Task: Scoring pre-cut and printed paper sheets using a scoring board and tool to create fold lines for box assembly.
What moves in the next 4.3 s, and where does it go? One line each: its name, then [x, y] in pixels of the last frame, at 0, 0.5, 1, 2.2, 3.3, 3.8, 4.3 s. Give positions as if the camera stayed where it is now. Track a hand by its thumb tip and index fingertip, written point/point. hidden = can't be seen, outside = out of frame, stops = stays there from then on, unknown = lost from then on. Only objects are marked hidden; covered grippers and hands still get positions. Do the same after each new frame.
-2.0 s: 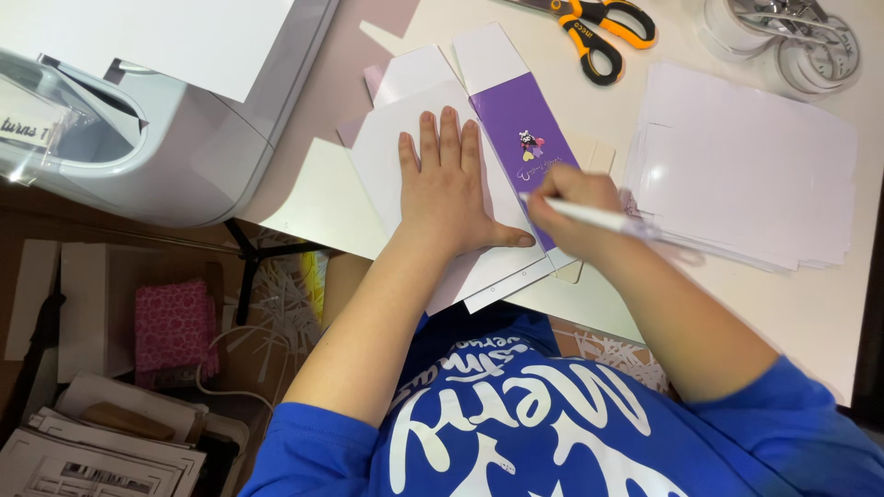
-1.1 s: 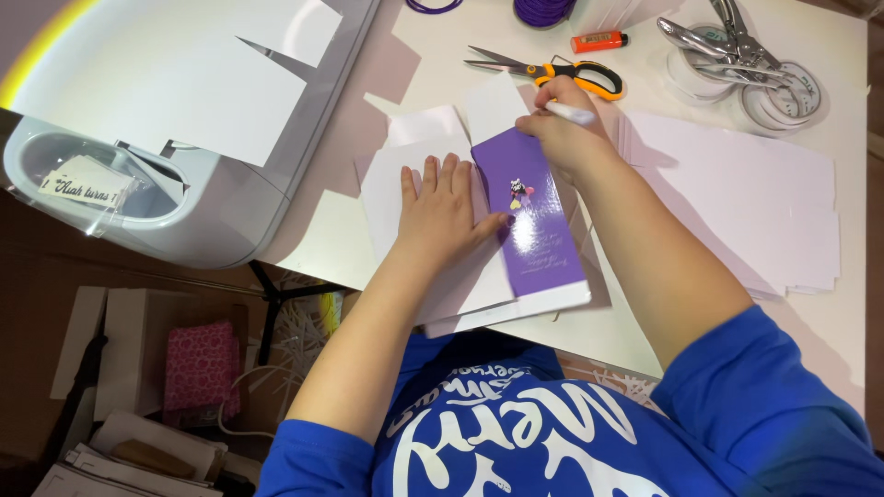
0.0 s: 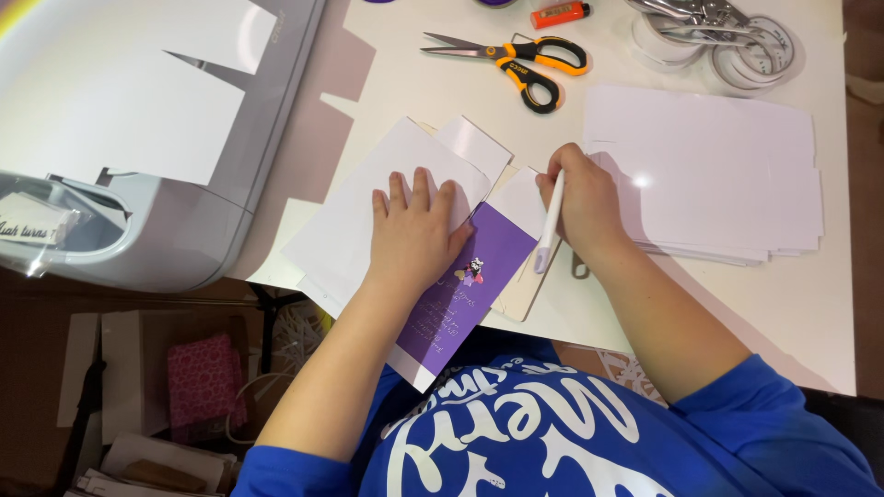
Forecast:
white scoring stylus: [551, 218] [535, 228] [554, 235] [559, 229] [497, 198] [501, 192] [501, 188]
purple printed box sheet with white back: [463, 265] [470, 265] [453, 249] [449, 237] [451, 260] [444, 261] [440, 257]
white card template: [384, 217] [381, 233] [372, 226] [376, 178] [366, 211] [357, 215] [355, 207]
left hand: [470, 233]/[450, 192] [450, 259]/[436, 245] [449, 235]/[427, 217] [446, 205]/[446, 176] [465, 231]/[428, 191] [458, 237]/[419, 189] [456, 231]/[419, 184]
right hand: [546, 188]/[556, 185] [545, 189]/[550, 193] [547, 201]/[555, 200] [528, 208]/[550, 190] [500, 165]/[509, 167] [502, 163]/[514, 161] [507, 159]/[519, 157]

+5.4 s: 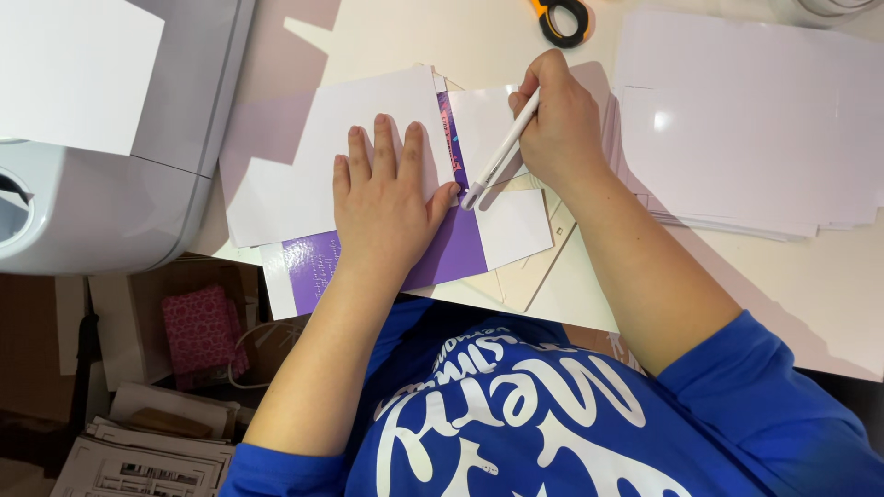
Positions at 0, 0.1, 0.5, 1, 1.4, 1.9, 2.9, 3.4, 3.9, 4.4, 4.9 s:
white scoring stylus: [504, 145] [503, 146] [555, 182] [566, 273] [570, 267] [565, 269] [570, 264] [569, 268] [568, 264] [485, 149] [498, 138]
left hand: [456, 192]/[413, 133] [454, 192]/[413, 135] [449, 189]/[413, 132] [451, 188]/[413, 137] [457, 193]/[411, 139] [496, 251]/[410, 136] stops
right hand: [523, 107]/[534, 101] [525, 105]/[532, 101] [531, 142]/[557, 137] [541, 262]/[562, 238] [548, 254]/[570, 235] [546, 253]/[566, 233] [549, 263]/[570, 237] [552, 258]/[570, 235] [546, 261]/[569, 230] [492, 132]/[516, 116] [510, 107]/[528, 103]

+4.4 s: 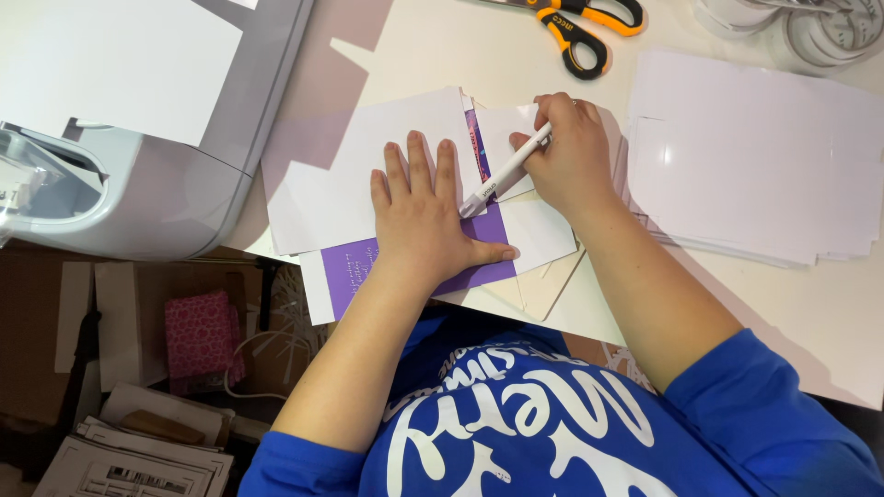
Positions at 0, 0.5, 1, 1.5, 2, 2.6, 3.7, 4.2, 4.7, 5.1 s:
white scoring stylus: [511, 166] [524, 156] [521, 154] [521, 154] [620, 129] [588, 283] [505, 189] [508, 187] [504, 191] [502, 191]
left hand: [516, 260]/[443, 148] [518, 260]/[442, 146] [517, 261]/[444, 145] [518, 259]/[445, 145] [518, 258]/[445, 147] [519, 258]/[446, 147] [467, 167]/[465, 124] stops
right hand: [519, 150]/[542, 137] [537, 129]/[554, 125] [542, 131]/[553, 128] [543, 131]/[552, 128] [603, 89]/[619, 102] [563, 270]/[589, 255] [506, 161]/[537, 150] [514, 167]/[538, 147] [516, 169]/[529, 151] [516, 169]/[530, 151]

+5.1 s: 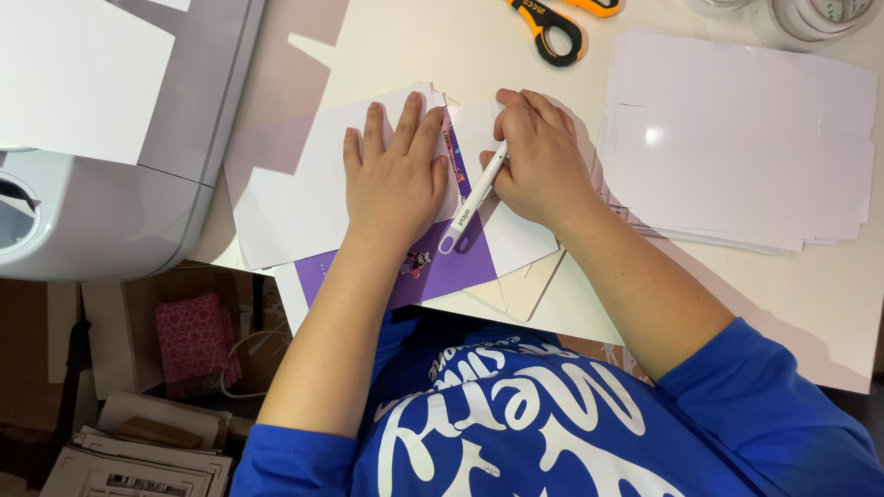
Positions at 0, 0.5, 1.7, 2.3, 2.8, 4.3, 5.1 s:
white scoring stylus: [478, 191] [498, 183] [521, 101] [517, 127] [544, 201] [573, 157] [511, 124]
right hand: [492, 166]/[505, 147] [498, 161]/[515, 139] [459, 109]/[470, 114] [469, 132]/[479, 143] [484, 194]/[492, 204] [494, 162]/[506, 172] [463, 126]/[472, 137]

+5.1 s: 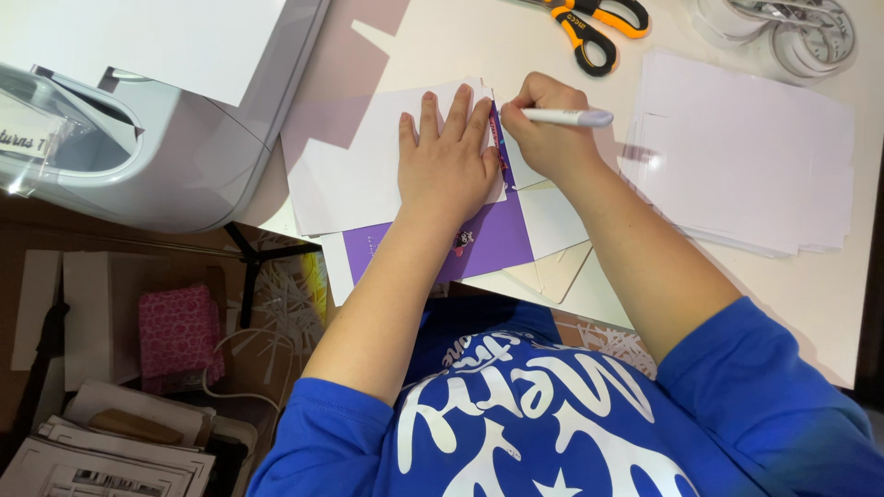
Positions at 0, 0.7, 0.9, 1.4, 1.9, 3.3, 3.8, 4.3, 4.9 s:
white scoring stylus: [559, 117] [596, 291] [612, 276] [596, 261] [708, 182] [611, 189] [609, 142] outside [770, 178]
purple printed box sheet with white back: [470, 218] [470, 218] [470, 218] [484, 214] [497, 206] [473, 133] [496, 165] [873, 135] [861, 169]
white card template: [391, 157] [391, 157] [391, 157] [391, 157] [391, 157] [391, 157] [391, 157] [531, 216] [502, 188]
left hand: [491, 154]/[485, 107] [492, 155]/[485, 110] [494, 157]/[486, 110] [496, 301]/[485, 189] [522, 254]/[491, 190] [390, 168]/[423, 124] [413, 144]/[405, 165] [544, 197]/[521, 143] [503, 202]/[490, 151]
right hand: [514, 117]/[521, 128] [541, 261]/[557, 277] [544, 247]/[549, 234] [560, 216]/[561, 200] [669, 138]/[634, 136] [562, 157]/[549, 121] [591, 152]/[588, 124] [796, 182]/[833, 178] [775, 216]/[791, 213]

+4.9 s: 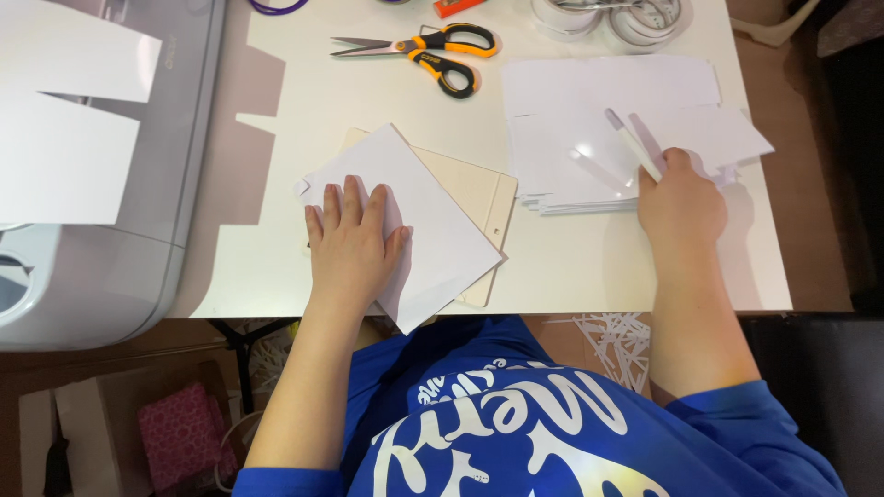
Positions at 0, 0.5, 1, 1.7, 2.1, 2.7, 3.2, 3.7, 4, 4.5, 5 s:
white scoring stylus: [635, 148] [675, 128] [494, 227] [540, 105] [534, 122] [482, 119] [507, 196] [498, 237] [505, 190] [452, 190] [442, 208]
purple printed box sheet with white back: [635, 135] [587, 142] stops
white card template: [401, 225] [379, 237] [379, 237] [379, 237] [347, 199] [281, 198] [255, 237] [255, 237] [255, 237] [243, 224] [229, 237]
glossy white pre-cut box sheet: [58, 117] [58, 117] [55, 128] [423, 179] [493, 219] [470, 206] [456, 220] [443, 216] [439, 198] [412, 213] [383, 227]
left hand: [404, 237]/[380, 196] [273, 172]/[271, 152] [114, 165]/[89, 129] [433, 263]/[410, 217] [437, 270]/[388, 207] [261, 229]/[255, 183] [374, 237]/[346, 202] [373, 241]/[338, 209] [378, 243]/[335, 209] [304, 232]/[269, 193] [399, 258]/[375, 219]
right hand: [650, 179]/[667, 172] [665, 123]/[656, 130] [427, 201]/[428, 212] [501, 144]/[520, 118] [535, 142]/[524, 122] [488, 106]/[486, 85] [493, 192]/[531, 189] [480, 231]/[510, 214] [494, 187]/[519, 168] [454, 185]/[467, 165] [432, 198]/[445, 188]

